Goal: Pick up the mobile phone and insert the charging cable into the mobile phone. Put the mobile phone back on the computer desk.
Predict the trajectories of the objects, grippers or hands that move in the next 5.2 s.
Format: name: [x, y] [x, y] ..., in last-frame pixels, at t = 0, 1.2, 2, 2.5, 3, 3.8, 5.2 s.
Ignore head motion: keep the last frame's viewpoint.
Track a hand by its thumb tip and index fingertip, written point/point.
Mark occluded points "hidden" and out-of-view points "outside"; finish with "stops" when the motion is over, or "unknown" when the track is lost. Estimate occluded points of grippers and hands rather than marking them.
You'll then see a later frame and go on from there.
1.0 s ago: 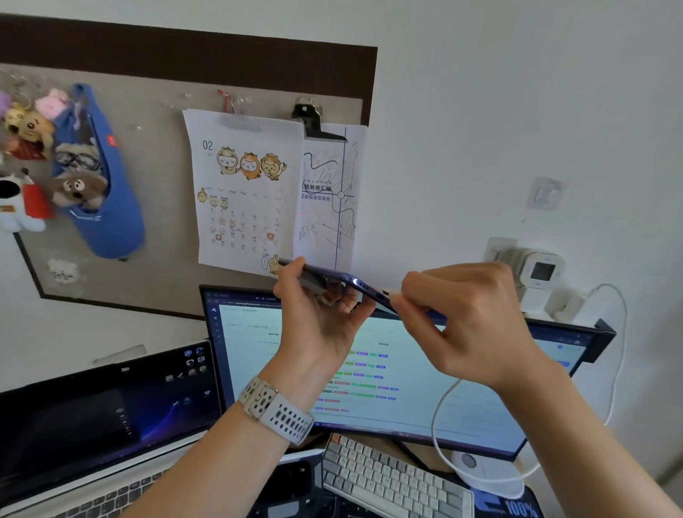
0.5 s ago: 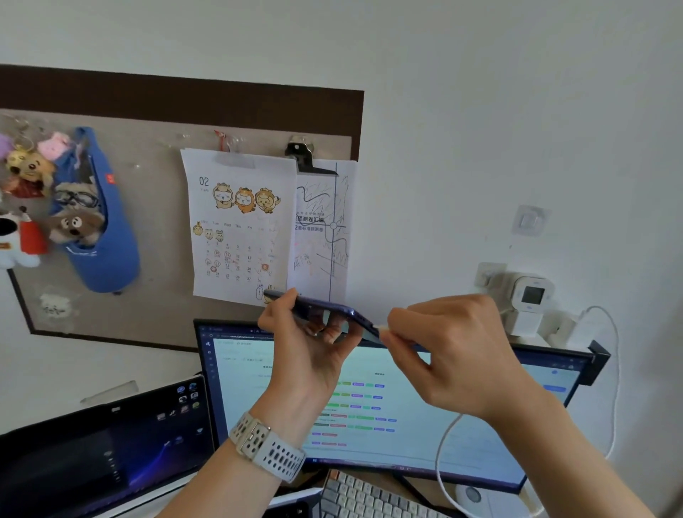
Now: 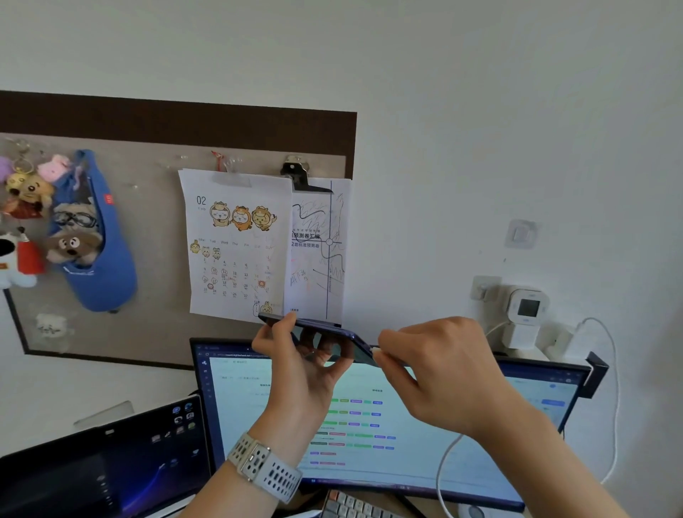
blue smartphone: [317, 331] [350, 328] [370, 347] [370, 365] [357, 399] [343, 487] outside
white charging cable: [441, 470] [441, 464] [386, 494] [390, 510] outside outside outside
left hand: [299, 310]/[293, 316] [282, 287]/[288, 278] [313, 303]/[355, 299] [331, 324]/[362, 330] [307, 347]/[333, 355] [301, 448]/[314, 439] outside
right hand: [391, 350]/[417, 370] [387, 394]/[393, 424] [360, 425]/[344, 449] [364, 444]/[349, 466] [382, 473]/[375, 494] outside/[378, 510] outside

